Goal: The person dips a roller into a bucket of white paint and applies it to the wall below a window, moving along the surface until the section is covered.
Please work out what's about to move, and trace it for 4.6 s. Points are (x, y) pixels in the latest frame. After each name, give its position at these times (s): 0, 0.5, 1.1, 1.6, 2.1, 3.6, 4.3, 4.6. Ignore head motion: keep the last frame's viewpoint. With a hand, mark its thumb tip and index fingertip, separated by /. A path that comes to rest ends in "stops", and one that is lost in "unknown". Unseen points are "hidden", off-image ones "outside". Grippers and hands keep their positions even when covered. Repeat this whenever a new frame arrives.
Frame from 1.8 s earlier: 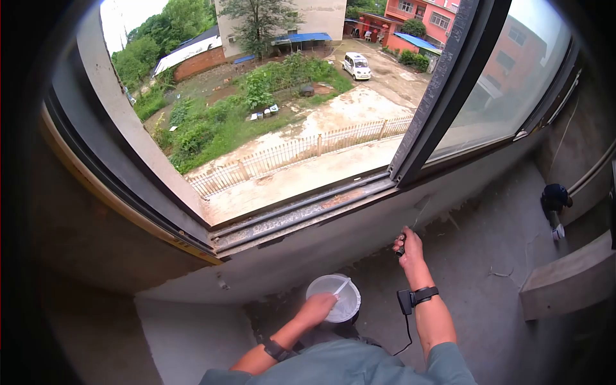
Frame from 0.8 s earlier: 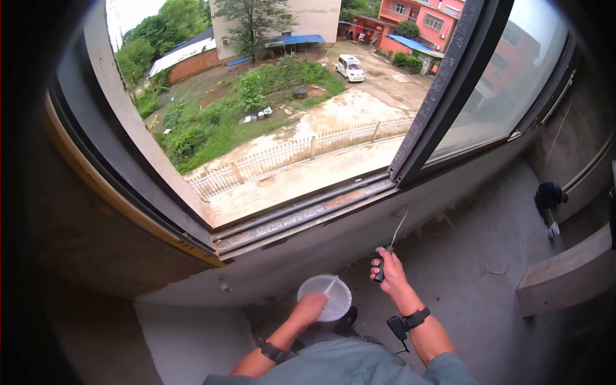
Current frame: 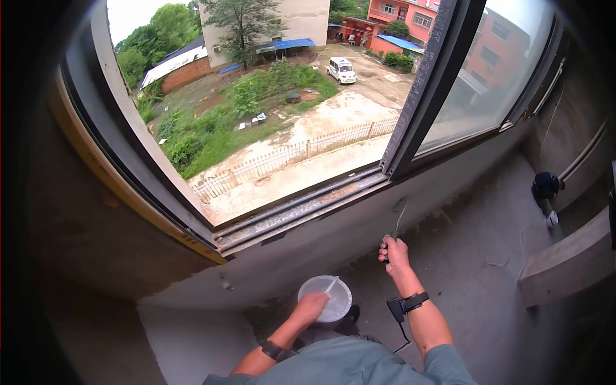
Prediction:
small paint roller with gray handle: (396, 231) (370, 258) (394, 239) (419, 217) (392, 237) (436, 204) (380, 254) (388, 247)
small translucent plastic paint bucket: (325, 298) (316, 300) (325, 292) (338, 286) (329, 294) (368, 275) (353, 289) (359, 285)
left hand: (326, 296)/(327, 304) (320, 295)/(318, 306) (326, 289)/(326, 299) (339, 283)/(338, 294) (331, 291)/(330, 302) (360, 271)/(359, 281) (350, 282)/(345, 291) (354, 280)/(350, 290)
right hand: (384, 238)/(386, 239) (370, 272)/(363, 272) (394, 252)/(395, 244) (423, 218)/(419, 217) (382, 250)/(383, 249) (428, 209)/(425, 216) (371, 285)/(377, 273) (380, 277)/(386, 266)

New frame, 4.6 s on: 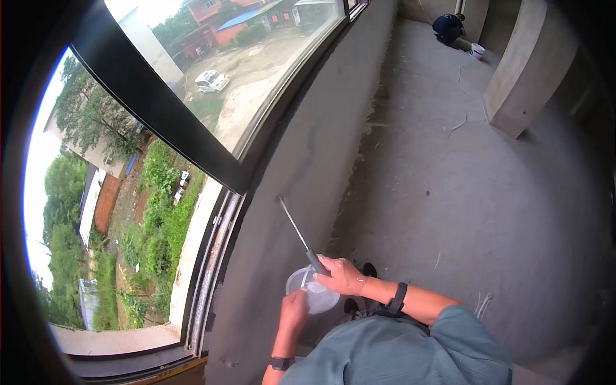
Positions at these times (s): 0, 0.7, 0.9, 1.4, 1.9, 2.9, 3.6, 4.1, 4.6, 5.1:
small paint roller with gray handle: (303, 243) (334, 152) (334, 151) (327, 163) (334, 130) (351, 105) (353, 91) (342, 118) (348, 102) (357, 88)
small translucent plastic paint bucket: (313, 290) (332, 248) (338, 238) (341, 219) (338, 186) (357, 149) (364, 139) (357, 159) (359, 145) (370, 125)
left hand: (304, 290)/(308, 299) (319, 249)/(322, 261) (323, 238)/(326, 252) (329, 214)/(331, 226) (333, 185)/(333, 196) (349, 147)/(352, 156) (353, 135)/(355, 143) (350, 155)/(352, 163) (350, 143)/(352, 150) (359, 122)/(361, 130)
right hand: (317, 276)/(319, 258) (339, 177)/(345, 177) (335, 173)/(341, 175) (333, 191)/(339, 193) (335, 148)/(340, 152) (354, 120)/(357, 125) (354, 106)/(358, 108) (351, 141)/(351, 134) (355, 121)/(357, 121) (362, 103)/(366, 105)

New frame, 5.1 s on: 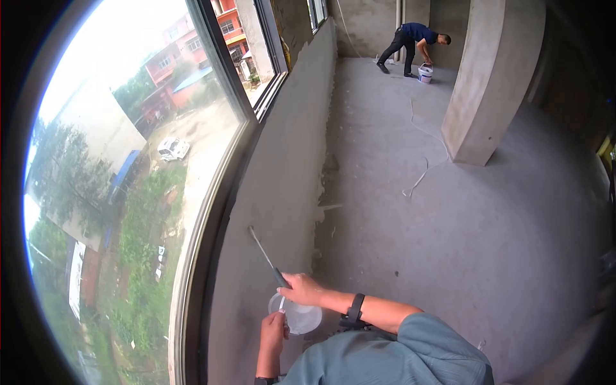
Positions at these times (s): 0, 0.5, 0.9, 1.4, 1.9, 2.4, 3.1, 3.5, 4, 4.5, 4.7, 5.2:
small paint roller with gray handle: (271, 264) (271, 253) (265, 279) (260, 294) (271, 230) (255, 279) (266, 229) (258, 279) (261, 293) (270, 238) (272, 231) (273, 243)
small translucent plastic paint bucket: (295, 311) (294, 310) (294, 318) (287, 334) (279, 331) (286, 333) (285, 327) (299, 328) (304, 331) (298, 307) (306, 302) (314, 290)
left hand: (282, 312)/(285, 322) (283, 309)/(286, 321) (285, 317)/(288, 327) (282, 333)/(284, 343) (272, 331)/(276, 343) (279, 332)/(282, 343) (277, 328)/(279, 340) (283, 325)/(286, 335) (290, 327)/(293, 334) (288, 307)/(289, 319) (293, 301)/(295, 312) (300, 291)/(303, 301)
right hand: (280, 288)/(287, 284) (278, 279)/(285, 276) (275, 306)/(281, 300) (273, 322)/(271, 307) (271, 246)/(277, 250) (260, 307)/(266, 301) (266, 254)/(274, 251) (264, 309)/(271, 303) (270, 321)/(274, 310) (276, 264)/(283, 260) (276, 258)/(284, 256) (281, 269)/(287, 266)

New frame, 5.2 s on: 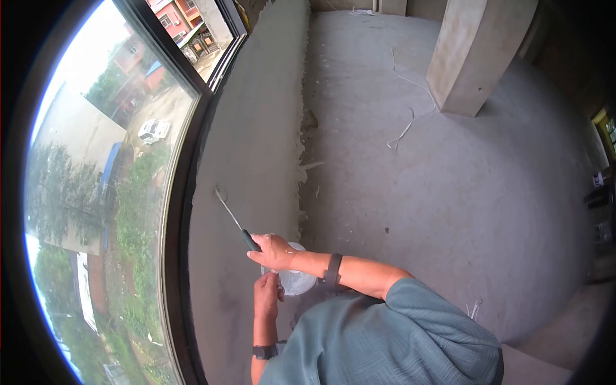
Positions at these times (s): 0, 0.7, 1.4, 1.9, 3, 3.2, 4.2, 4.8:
small paint roller with gray handle: (239, 225) (237, 170) (242, 163) (246, 126) (238, 139) (237, 162) (236, 146) (237, 191)
small translucent plastic paint bucket: (290, 269) (275, 223) (278, 194) (274, 192) (267, 207) (270, 207) (271, 210) (277, 205)
left hand: (275, 272)/(279, 282) (267, 222)/(269, 233) (266, 195)/(271, 201) (265, 191)/(266, 203) (262, 205)/(264, 215) (264, 205)/(268, 213) (265, 206)/(267, 219) (270, 206)/(273, 209)
right hand: (250, 253)/(258, 247) (245, 195)/(252, 191) (251, 185)/(254, 179) (247, 144)/(255, 146) (243, 160)/(248, 159) (245, 183)/(250, 179) (242, 168)/(245, 166) (257, 216)/(250, 201)

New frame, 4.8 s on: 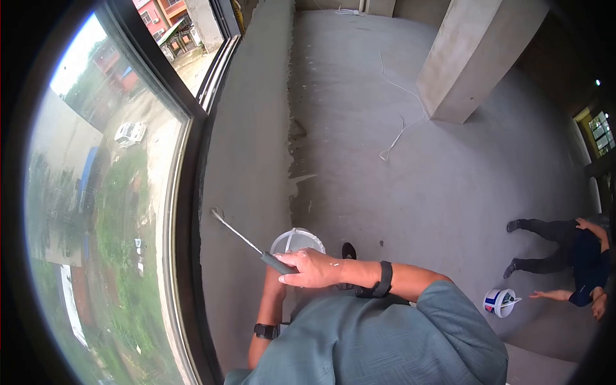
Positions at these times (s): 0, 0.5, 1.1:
small paint roller with gray handle: (256, 249) (249, 217) (248, 134)
small translucent plastic paint bucket: (297, 253) (293, 258) (280, 224)
left hand: (290, 255)/(292, 258) (284, 253)/(288, 263) (274, 223)/(278, 235)
right hand: (285, 278)/(273, 259) (269, 251)/(264, 230) (256, 158)/(259, 153)

